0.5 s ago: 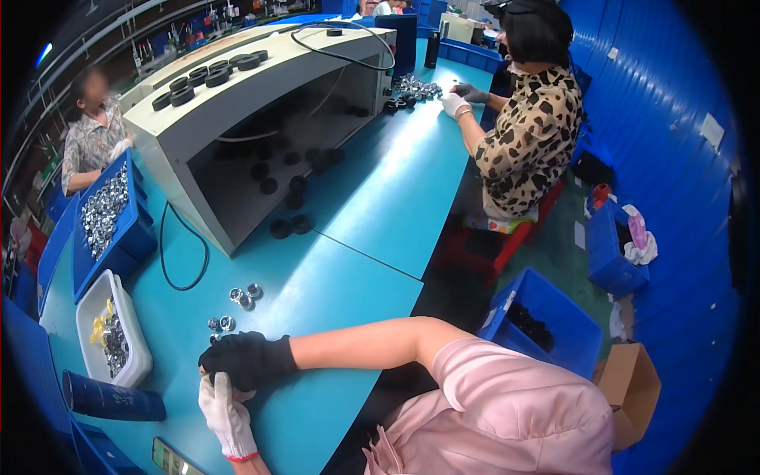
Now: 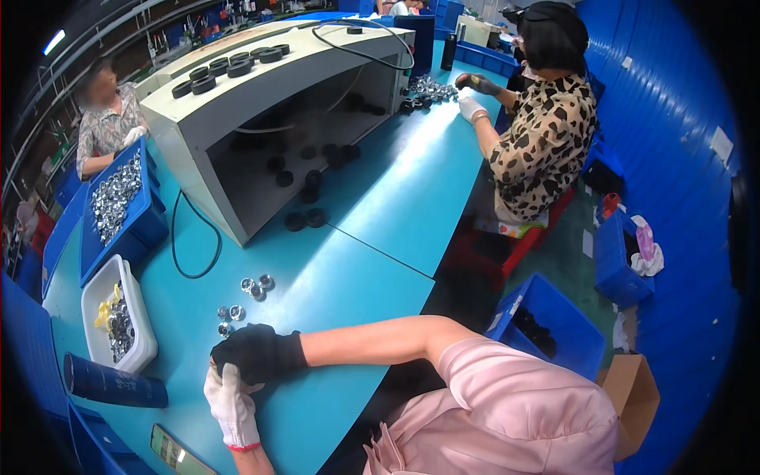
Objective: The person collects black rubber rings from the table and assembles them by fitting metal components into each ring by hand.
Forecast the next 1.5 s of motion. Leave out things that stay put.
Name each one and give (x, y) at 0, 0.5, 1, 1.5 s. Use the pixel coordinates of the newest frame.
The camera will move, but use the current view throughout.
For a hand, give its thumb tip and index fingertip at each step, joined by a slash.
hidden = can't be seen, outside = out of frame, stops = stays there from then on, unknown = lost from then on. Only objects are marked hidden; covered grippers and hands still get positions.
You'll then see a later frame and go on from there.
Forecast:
left hand: (228, 362)/(228, 350) (221, 359)/(240, 349) (240, 346)/(248, 340) (242, 366)/(248, 365)
right hand: (241, 378)/(224, 365) (252, 379)/(228, 349) (256, 371)/(223, 349) (251, 379)/(226, 363)

